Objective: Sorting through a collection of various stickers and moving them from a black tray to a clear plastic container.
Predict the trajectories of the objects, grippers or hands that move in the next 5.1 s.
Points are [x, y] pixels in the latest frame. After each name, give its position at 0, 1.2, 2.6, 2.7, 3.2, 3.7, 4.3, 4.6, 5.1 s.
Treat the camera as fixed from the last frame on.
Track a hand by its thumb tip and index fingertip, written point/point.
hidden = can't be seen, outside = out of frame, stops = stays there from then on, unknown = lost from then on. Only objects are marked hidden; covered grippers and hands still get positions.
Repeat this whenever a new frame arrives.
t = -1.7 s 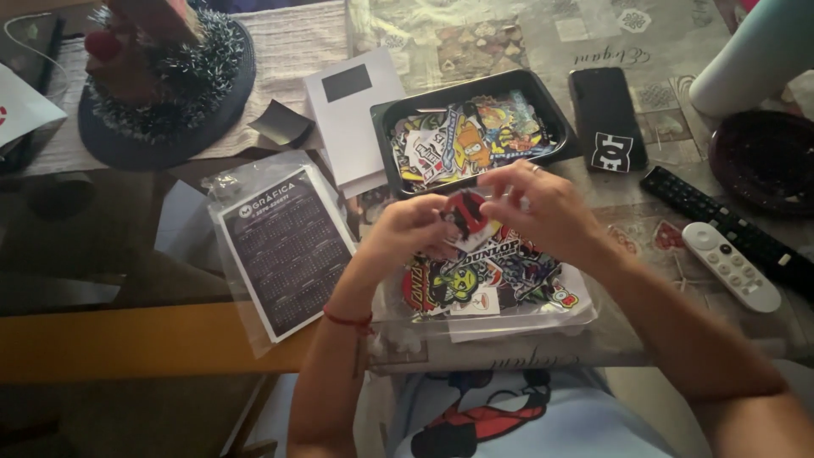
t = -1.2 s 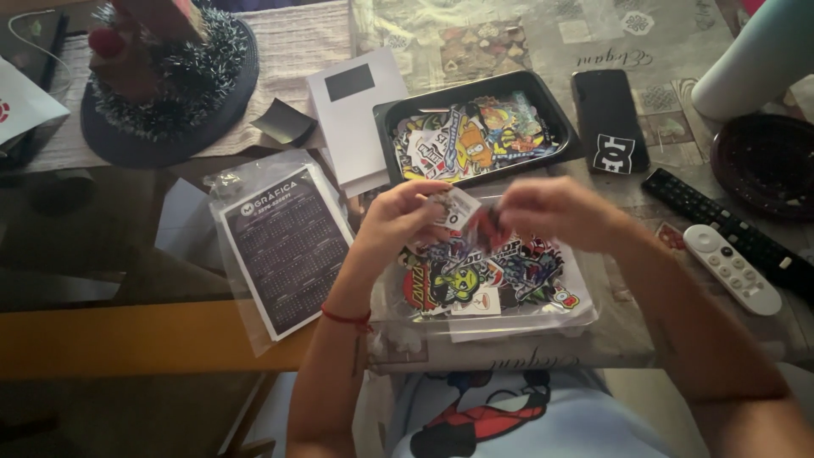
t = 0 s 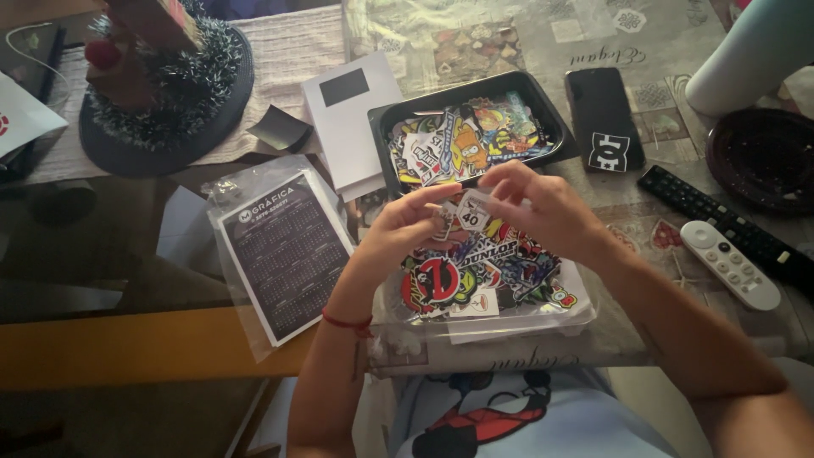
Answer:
white number 40 sticker: [472, 214] [499, 199] [476, 208] [479, 204] [474, 207] [464, 200] [463, 192] [459, 189] [458, 197]
small shield crest sticker: hidden hidden hidden hidden hidden hidden hidden [615, 106] [606, 145]
left hand: [441, 226]/[457, 186] [437, 217]/[454, 195] [443, 217]/[468, 202] [438, 208]/[453, 178] [460, 233]/[466, 225] [462, 221]/[466, 214] [460, 217]/[465, 202] [446, 207]/[457, 192] [440, 214]/[437, 163]
right hand: [488, 215]/[481, 187] [510, 205]/[487, 175] [487, 216]/[463, 188] [491, 207]/[469, 179] [480, 223]/[465, 181] [470, 224]/[476, 207] [513, 185]/[518, 183] [628, 102]/[632, 106] [600, 121]/[610, 115]

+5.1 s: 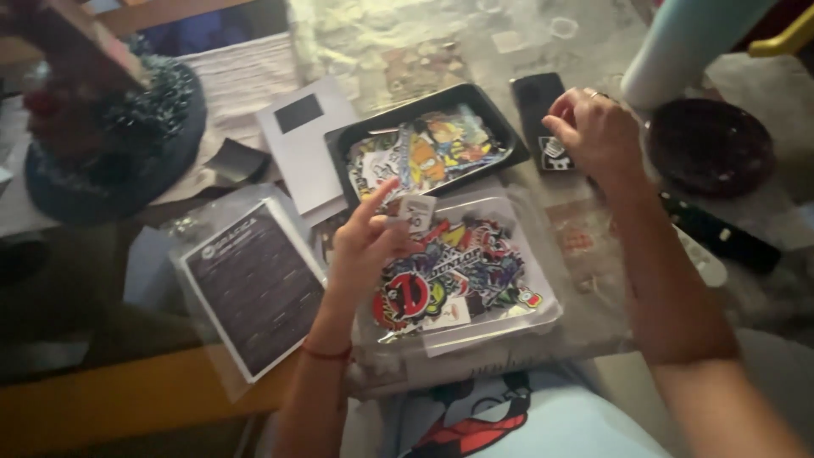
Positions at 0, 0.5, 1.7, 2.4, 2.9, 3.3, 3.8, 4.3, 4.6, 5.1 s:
white number 40 sticker: [416, 214] [429, 226] [460, 274] stops
bunch of assorted stickers: [410, 155] [410, 155] [410, 155] [410, 155] [401, 163] [403, 140] [442, 83] [439, 96] [403, 186] [404, 222]
orange Homer Simpson sticker: [426, 156] [426, 156] [426, 156] [426, 156] [421, 167] hidden hidden hidden [432, 190] [438, 213]
left hand: [402, 231]/[393, 182] [413, 237]/[421, 207] [381, 246]/[388, 232] [384, 218]/[387, 212] [376, 214]/[380, 204] [375, 212]/[377, 201] [374, 212]/[374, 199] [373, 210]/[367, 189] [359, 205]/[370, 176] [403, 231]/[402, 210]
right hand: [546, 125]/[554, 118] [444, 223]/[447, 212] [473, 225]/[481, 220] [441, 135]/[430, 116] [410, 163]/[401, 131] [422, 137]/[414, 109] [467, 80]/[464, 71] [455, 108]/[450, 95] [419, 177]/[400, 152] [420, 229]/[407, 188]

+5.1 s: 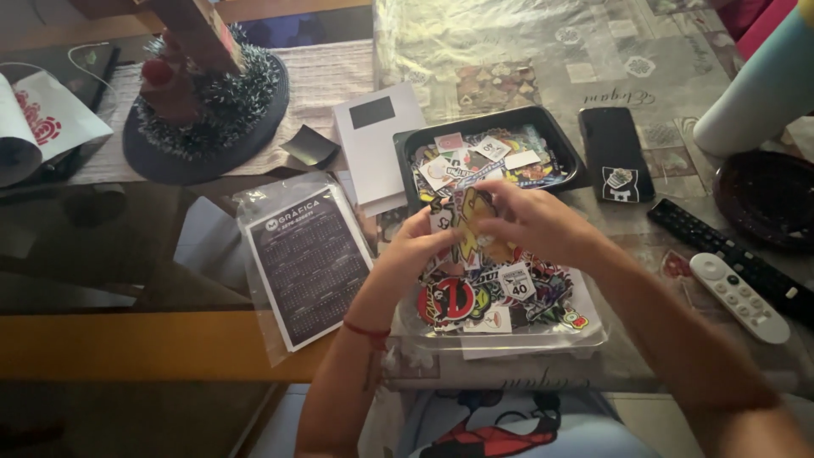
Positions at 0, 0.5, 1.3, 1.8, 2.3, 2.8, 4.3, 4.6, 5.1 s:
bunch of assorted stickers: [464, 225] [468, 229] [470, 232] [474, 238] [477, 239] [471, 233] [471, 243] [474, 241] [454, 212]
orange Homer Simpson sticker: [502, 221] [502, 243] [508, 286] stops
yellow 46 sticker: [472, 223] [472, 224] [480, 232] [488, 237] [495, 239] [513, 216] [544, 284] stops
white Red Bull sticker: hidden hidden hidden hidden hidden [488, 225] [499, 232] [509, 222] [534, 228]
green Monster claw sticker: hidden hidden hidden hidden [476, 232] [469, 230] [476, 244] [480, 248] [458, 213]
left hand: [459, 234]/[460, 215] [461, 233]/[461, 214] [463, 239]/[467, 223] [473, 249]/[480, 235] [474, 252]/[479, 238] [476, 251]/[479, 232] [478, 257]/[483, 241] [474, 253]/[477, 236] [451, 228]/[446, 215]
right hand: [478, 235]/[472, 193] [504, 229]/[493, 191] [509, 219]/[505, 205] [490, 239]/[491, 201] [506, 215]/[506, 207] [529, 197]/[522, 190] [512, 216]/[515, 212] [527, 204]/[529, 204] [550, 211]/[544, 215]

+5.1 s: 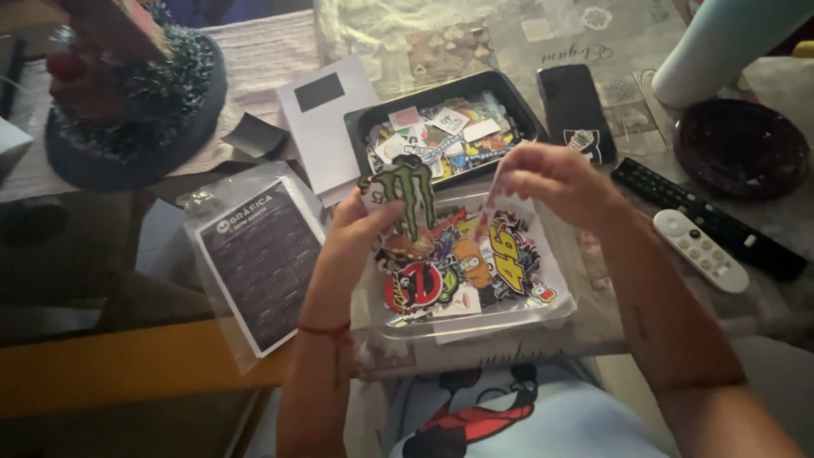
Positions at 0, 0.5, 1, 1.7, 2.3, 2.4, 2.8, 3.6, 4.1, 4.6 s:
bunch of assorted stickers: [401, 198] [416, 210] [432, 224] [410, 200] [431, 219] [434, 223] [440, 219] [433, 225] [432, 217] [399, 190]
white Red Bull sticker: [491, 204] [522, 253] [522, 253] hidden hidden hidden hidden hidden hidden hidden
green Monster claw sticker: [410, 196] [426, 209] [443, 225] [500, 233] [502, 258] stops
green and black cartoon sticker: hidden hidden hidden [427, 179] [448, 190] [451, 191] [465, 198] [478, 169] [478, 174] [499, 222]
pink flower sticker: hidden hidden hidden hidden [440, 211] [443, 217] [449, 216] [440, 218] [436, 209] [406, 179]
white Beatles sticker: [378, 192] [393, 204] [413, 218] [398, 200] [416, 217] [420, 221] [423, 223] [415, 217] [411, 212] [381, 197]
left hand: [407, 211]/[401, 198] [421, 217]/[420, 200] [437, 235]/[440, 222] [417, 208]/[415, 205] [432, 230]/[438, 218] [436, 235]/[443, 221] [436, 235]/[444, 222] [433, 231]/[443, 220] [421, 224]/[430, 215] [399, 202]/[404, 187]
right hand: [509, 183]/[503, 187] [509, 219]/[506, 198] [467, 215]/[471, 206] [504, 219]/[492, 213] [473, 202]/[468, 189] [470, 206]/[465, 194] [477, 193]/[476, 188] [502, 162]/[499, 155] [502, 166]/[500, 158] [515, 211]/[503, 202]

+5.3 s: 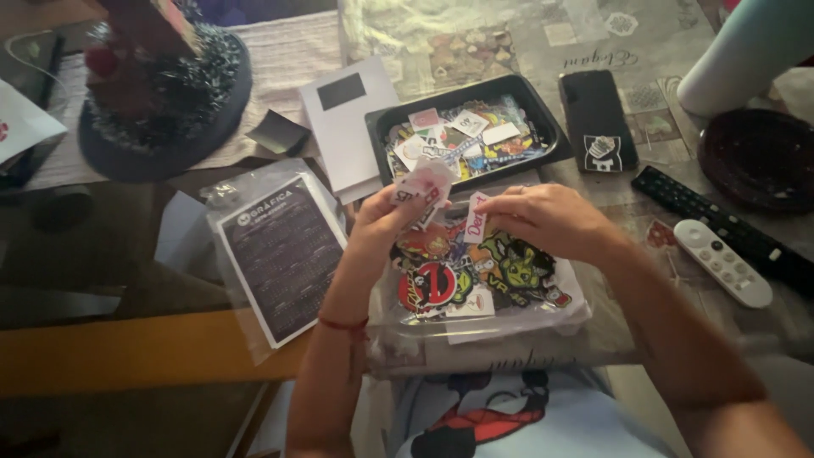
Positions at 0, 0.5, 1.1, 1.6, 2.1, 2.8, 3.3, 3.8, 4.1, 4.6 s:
bunch of assorted stickers: [424, 192] [425, 193] [427, 192] [455, 224] [455, 220] [423, 211] [427, 221] [429, 214] [426, 233] [421, 230]
pink Dentist sticker: [476, 219] [475, 205] [473, 234] [484, 236] stops
pink flower sticker: [431, 183] [432, 182] [434, 184] [462, 218] [469, 214] [477, 193] [477, 210] [490, 216] [492, 227] [503, 262]
white Vans sticker: hidden hidden hidden hidden hidden hidden hidden [443, 213] [434, 236] [429, 231]
left hand: [425, 200]/[427, 188] [429, 201]/[432, 192] [430, 201]/[434, 191] [453, 236]/[462, 226] [451, 230]/[461, 218] [429, 209]/[441, 189] [432, 215]/[444, 201] [412, 221]/[428, 205] [406, 233]/[418, 224] [396, 226]/[407, 217]
right hand: [490, 225]/[479, 217] [495, 211]/[480, 202] [488, 233]/[497, 228] [484, 211]/[477, 199] [478, 214]/[484, 210] [504, 195]/[492, 187] [496, 204]/[479, 189] [507, 207]/[496, 205] [504, 214]/[495, 211] [498, 248]/[492, 247]

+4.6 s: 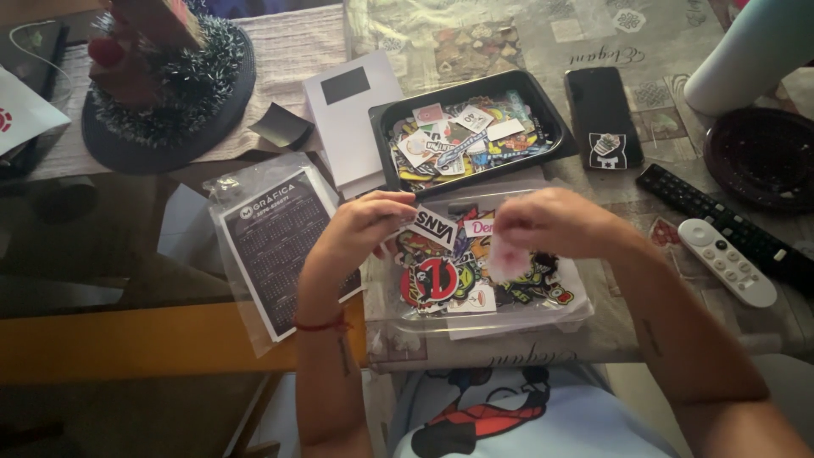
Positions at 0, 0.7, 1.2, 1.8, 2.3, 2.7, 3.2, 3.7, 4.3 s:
bunch of assorted stickers: [426, 225] [446, 224] [429, 215] [431, 213] [444, 224] [458, 232] hidden hidden hidden
pink flower sticker: [507, 258] [514, 281] stops
narrow red logo sticker: hidden [464, 232] [474, 234] [475, 258] stops
white Beatles sticker: hidden [445, 218] [425, 211] [428, 203] [444, 224] [459, 233] [457, 236] [439, 270] [442, 274]
left hand: [401, 221]/[412, 212] [452, 234]/[463, 197] [419, 200]/[441, 181] [425, 213]/[426, 198] [433, 231]/[448, 224] [452, 231]/[459, 229] [447, 236]/[454, 229] [444, 252]/[442, 249] [450, 217]/[451, 220]
right hand: [503, 244]/[497, 243] [472, 234]/[475, 226] [498, 235]/[502, 230] [500, 226]/[506, 219] [484, 217]/[480, 206] [476, 234]/[476, 224] [481, 218]/[479, 220] [518, 181]/[516, 170] [525, 82]/[516, 82]

